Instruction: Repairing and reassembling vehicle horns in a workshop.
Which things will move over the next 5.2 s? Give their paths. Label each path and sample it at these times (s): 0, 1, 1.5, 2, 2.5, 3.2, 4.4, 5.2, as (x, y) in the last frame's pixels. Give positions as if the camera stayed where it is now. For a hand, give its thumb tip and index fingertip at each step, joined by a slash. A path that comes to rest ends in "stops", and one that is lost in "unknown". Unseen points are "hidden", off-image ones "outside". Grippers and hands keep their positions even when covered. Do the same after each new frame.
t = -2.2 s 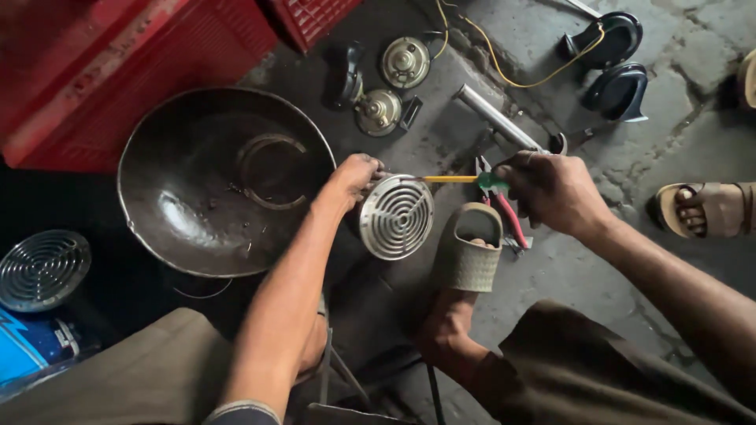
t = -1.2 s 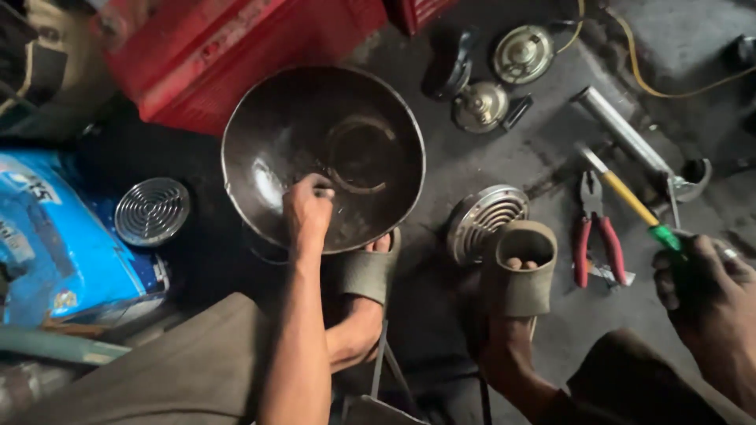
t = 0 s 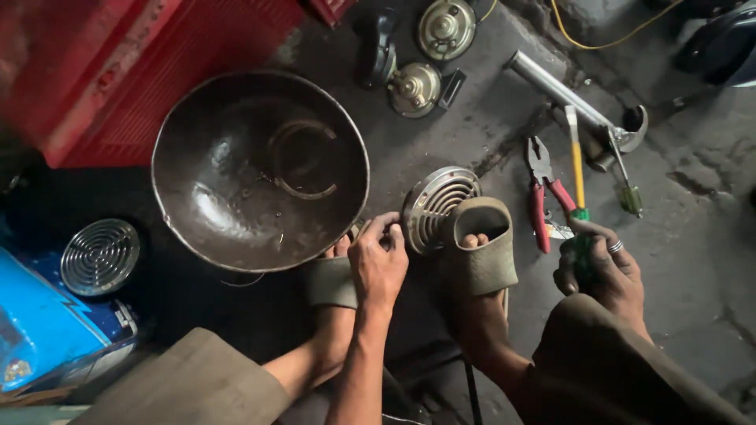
yellow screwdriver with green handle: (580, 195) (595, 168) (567, 172) stops
chrome horn grille cover with diaphragm: (442, 210) (438, 208) (428, 186) (428, 168) hidden hidden hidden hidden
dark grey horn housing with bracket: hidden hidden hidden (410, 200) (435, 256) (449, 235) (434, 249) (433, 253)
left hand: (397, 224)/(398, 214) (404, 200)/(397, 190) (392, 166)/(391, 167) (404, 169)/(412, 159) (367, 206)/(373, 198) (401, 182)/(411, 180) (390, 233)/(423, 226) (377, 230)/(429, 227)
right hand: (601, 239)/(577, 223) (532, 235)/(547, 188) (387, 234)/(397, 164) (422, 198)/(420, 165) (482, 248)/(453, 218) (526, 239)/(502, 228) (458, 276)/(461, 217) (420, 306)/(441, 215)

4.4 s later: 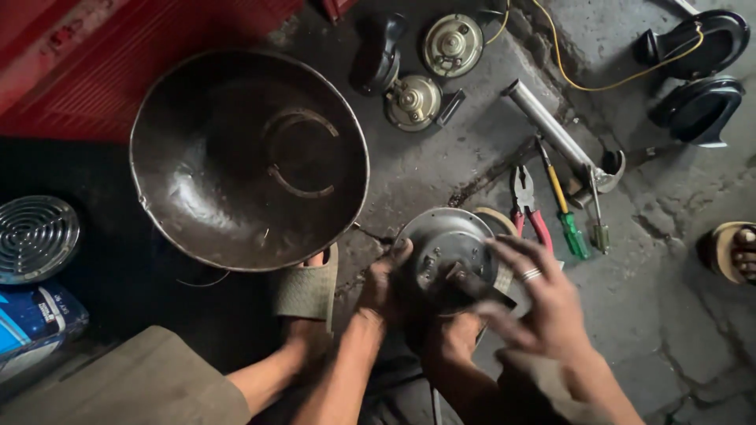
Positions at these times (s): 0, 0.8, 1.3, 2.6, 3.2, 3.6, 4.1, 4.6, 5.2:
left hand: (404, 240)/(435, 236) (395, 236)/(446, 238) (391, 234)/(438, 239) (398, 231)/(443, 232) (394, 230)/(443, 231) (395, 234)/(441, 237) (391, 235)/(446, 238) (403, 236)/(438, 237) (393, 236)/(436, 206)
right hand: (486, 293)/(497, 235) (438, 319)/(479, 230) (447, 325)/(488, 235) (446, 320)/(481, 228) (446, 324)/(479, 232) (444, 320)/(485, 229) (457, 322)/(488, 229) (447, 317)/(490, 223) (449, 318)/(487, 213)

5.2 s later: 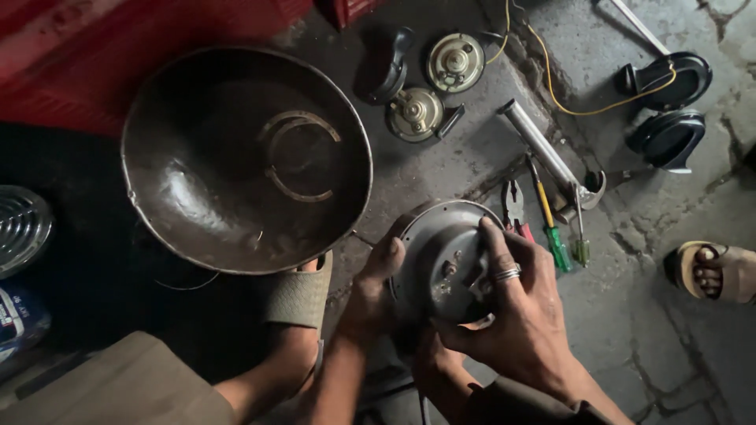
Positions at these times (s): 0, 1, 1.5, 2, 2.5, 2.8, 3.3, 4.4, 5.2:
chrome horn grille cover with diaphragm: (435, 255) (441, 232) (436, 226) (478, 232) (476, 225) (483, 229) (477, 235) (469, 235) (456, 238)
dark grey horn housing with bracket: (451, 264) hidden hidden (625, 215) (605, 217) (580, 231) (548, 247) (528, 250) (534, 262)
left hand: (396, 238)/(435, 213) (378, 260)/(445, 237) (447, 280)/(438, 167) (496, 284)/(488, 169) (496, 293)/(489, 183) (491, 290)/(476, 192) (485, 305)/(469, 189) (456, 289)/(470, 190) (427, 284)/(471, 190)

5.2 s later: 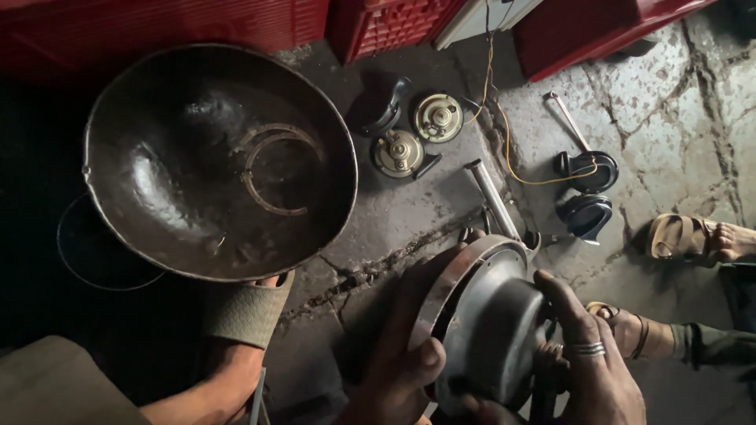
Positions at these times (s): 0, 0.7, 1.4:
right hand: (474, 391)/(555, 277) (476, 389)/(553, 284) (458, 391)/(536, 270)

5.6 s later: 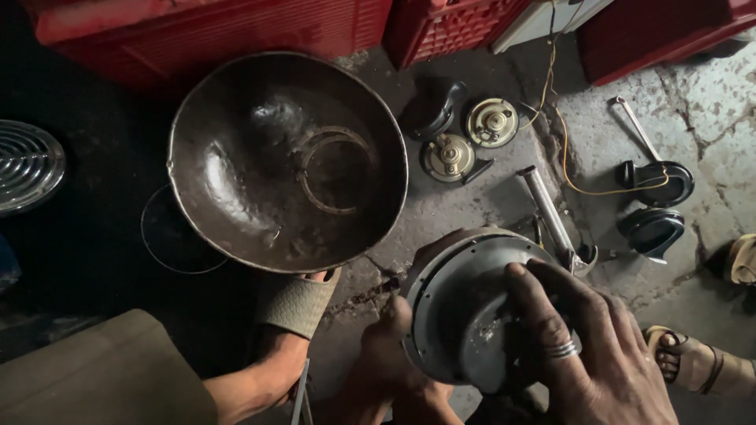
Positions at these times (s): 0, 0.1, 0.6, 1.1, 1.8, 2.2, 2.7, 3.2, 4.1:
dark grey horn housing with bracket: (487, 312) (486, 311) (487, 316) (488, 317) (482, 317) (473, 317) (473, 313) (473, 312) (456, 312)
left hand: (393, 384)/(444, 378) (394, 351)/(446, 347) (398, 301)/(465, 287) (399, 300)/(460, 279) (399, 307)/(459, 305) (400, 303)/(456, 286) (399, 303)/(443, 294) (407, 308)/(448, 302) (410, 302)/(448, 283)
right hand: (510, 375)/(518, 268) (504, 379)/(518, 269) (506, 377)/(519, 272) (503, 380)/(525, 273) (502, 376)/(516, 277) (504, 365)/(505, 273) (485, 380)/(505, 268) (478, 392)/(503, 268) (441, 377)/(481, 263)

